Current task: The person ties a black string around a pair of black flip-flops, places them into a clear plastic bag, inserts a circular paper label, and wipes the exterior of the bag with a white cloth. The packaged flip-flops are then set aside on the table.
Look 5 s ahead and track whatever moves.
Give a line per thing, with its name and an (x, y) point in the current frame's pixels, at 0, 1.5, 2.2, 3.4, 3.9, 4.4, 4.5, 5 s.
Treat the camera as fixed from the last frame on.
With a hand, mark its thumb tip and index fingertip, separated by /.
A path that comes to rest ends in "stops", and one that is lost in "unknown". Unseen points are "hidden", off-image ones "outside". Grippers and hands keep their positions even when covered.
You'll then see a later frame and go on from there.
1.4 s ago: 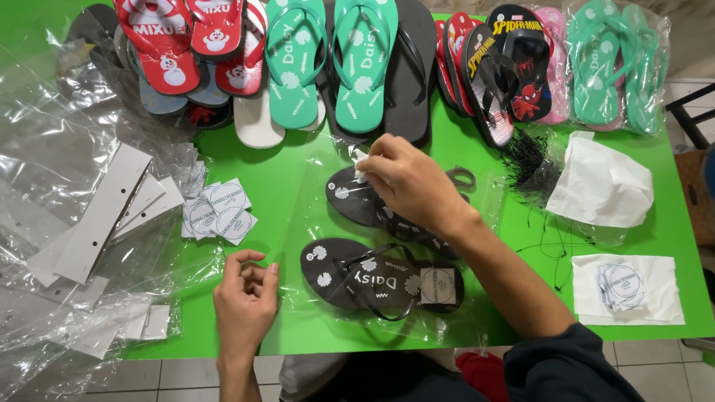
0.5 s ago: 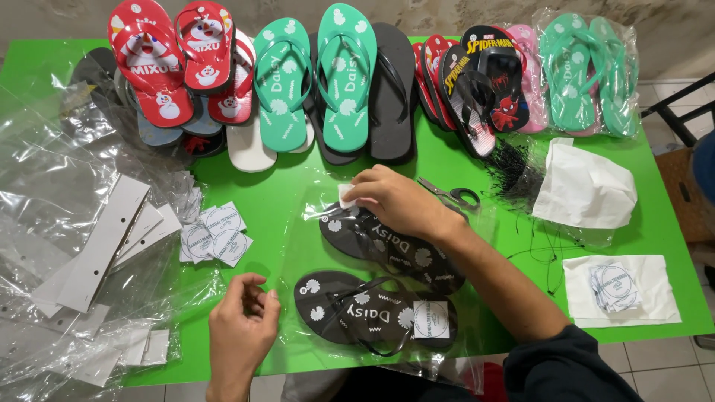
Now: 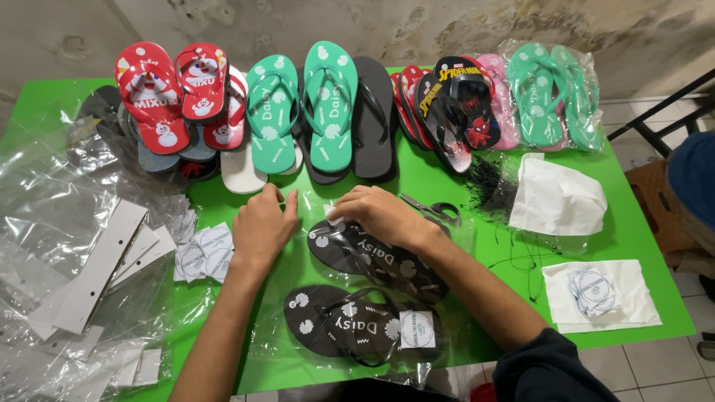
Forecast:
black flip-flops in clear plastic bag: (366, 293) (362, 282) (366, 272) (366, 263) (365, 261) (355, 263) (353, 263) (354, 258)
small crumpled white cloth: (333, 213) (401, 225) (365, 239) (404, 198) (394, 221) (398, 251) (389, 280) (411, 250)
left hand: (295, 195)/(280, 207) (282, 195)/(282, 205) (284, 192)/(283, 204) (275, 187)/(276, 199) (271, 187)/(273, 199) (270, 189)/(270, 198) stops
right hand: (341, 216)/(333, 221) (415, 228)/(403, 232) (382, 243)/(369, 244) (417, 210)/(403, 206) (408, 228)/(395, 228) (417, 257)/(403, 256) (406, 277)/(390, 282) (417, 253)/(417, 260)

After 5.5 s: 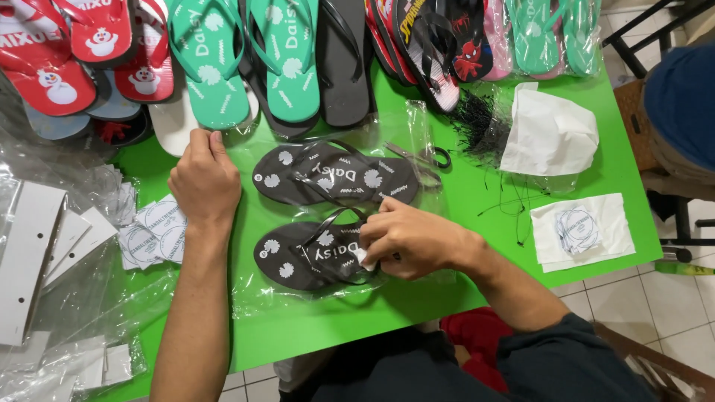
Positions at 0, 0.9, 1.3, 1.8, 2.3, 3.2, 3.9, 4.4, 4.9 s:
small crumpled white cloth: (365, 258) (391, 259) (366, 260) (399, 273) (390, 154) (369, 171) (363, 187) (383, 178) (437, 130)
left hand: (214, 134)/(214, 145) (216, 135)/(218, 148) (215, 136)/(216, 149) (216, 136)/(215, 149) (221, 137)/(220, 146) (216, 141)/(216, 146) (211, 142)/(212, 147) (210, 144)/(210, 147) (249, 156)/(227, 140)
right hand: (380, 257)/(374, 265) (408, 275)/(411, 281) (385, 263)/(376, 270) (411, 269)/(406, 278) (400, 167)/(387, 156) (386, 184)/(370, 176) (382, 194)/(366, 195) (394, 189)/(387, 188) (448, 139)/(440, 125)

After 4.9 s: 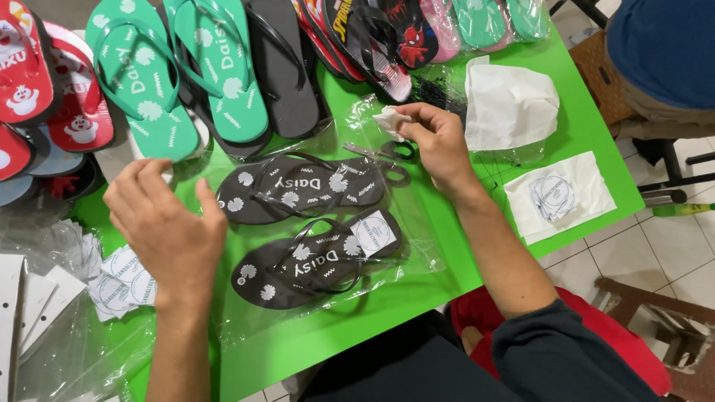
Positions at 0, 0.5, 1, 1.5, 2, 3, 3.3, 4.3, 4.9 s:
black flip-flops in clear plastic bag: (311, 226) (304, 221) (299, 228) (308, 234) (286, 255) (237, 228) (241, 234) (224, 246) (227, 268)
small crumpled white cloth: (390, 121) (380, 129) (380, 128) (390, 124) (361, 146) (283, 270) (304, 249) (280, 150) (231, 106)
left hand: (202, 180)/(174, 169) (403, 189)/(374, 169) (389, 175)/(373, 183) (393, 178)/(376, 194) (200, 252)/(229, 279) (50, 178)/(90, 205) (43, 205)/(100, 237) (77, 243)/(117, 261) (50, 289)/(100, 310)
right hand: (401, 127)/(391, 115) (393, 133)/(381, 123) (393, 132)/(380, 123) (400, 129)/(390, 117) (375, 145)/(363, 139) (303, 278)/(298, 267) (308, 259)/(304, 254) (288, 158)/(275, 147) (254, 114)/(247, 105)

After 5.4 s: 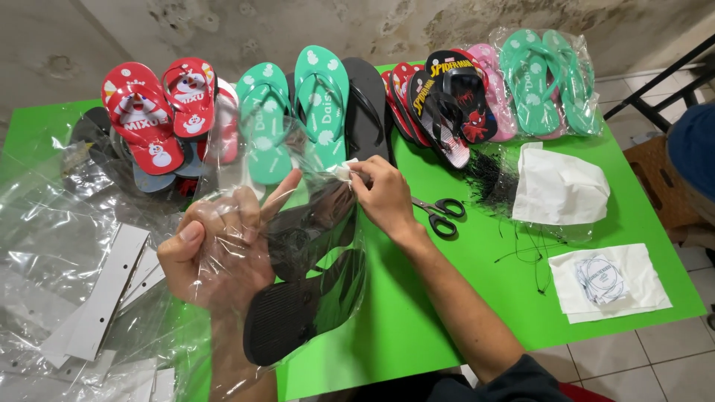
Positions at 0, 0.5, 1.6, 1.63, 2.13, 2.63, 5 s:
small crumpled white cloth: (345, 171) (338, 215) (347, 249) (346, 248) (352, 251) (336, 299) hidden
left hand: (199, 235)/(215, 257) (195, 225)/(216, 247) (201, 215)/(226, 233) (201, 215)/(226, 233) (198, 215)/(215, 236) (231, 236)/(240, 256) (422, 267)/(433, 242)
right hand: (352, 175)/(348, 170) (342, 229)/(339, 213) (346, 266)/(342, 249) (346, 265)/(343, 248) (351, 267)/(347, 253) (338, 311)/(334, 302) unknown

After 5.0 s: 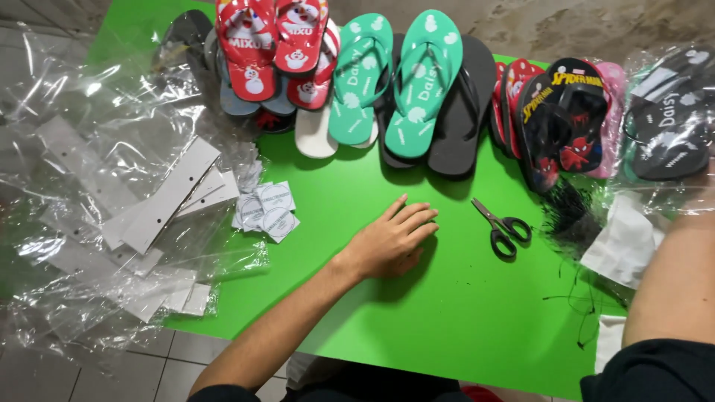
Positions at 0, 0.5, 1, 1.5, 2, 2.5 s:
black flip-flops in clear plastic bag: hidden (622, 110) (591, 110) stops
small crumpled white cloth: hidden (676, 156) (540, 195) (350, 250) hidden hidden
left hand: (419, 249)/(436, 225) (391, 246)/(402, 233) (391, 242)/(402, 226) (302, 169)/(313, 168) (314, 167)/(324, 170) (338, 195)/(350, 191)

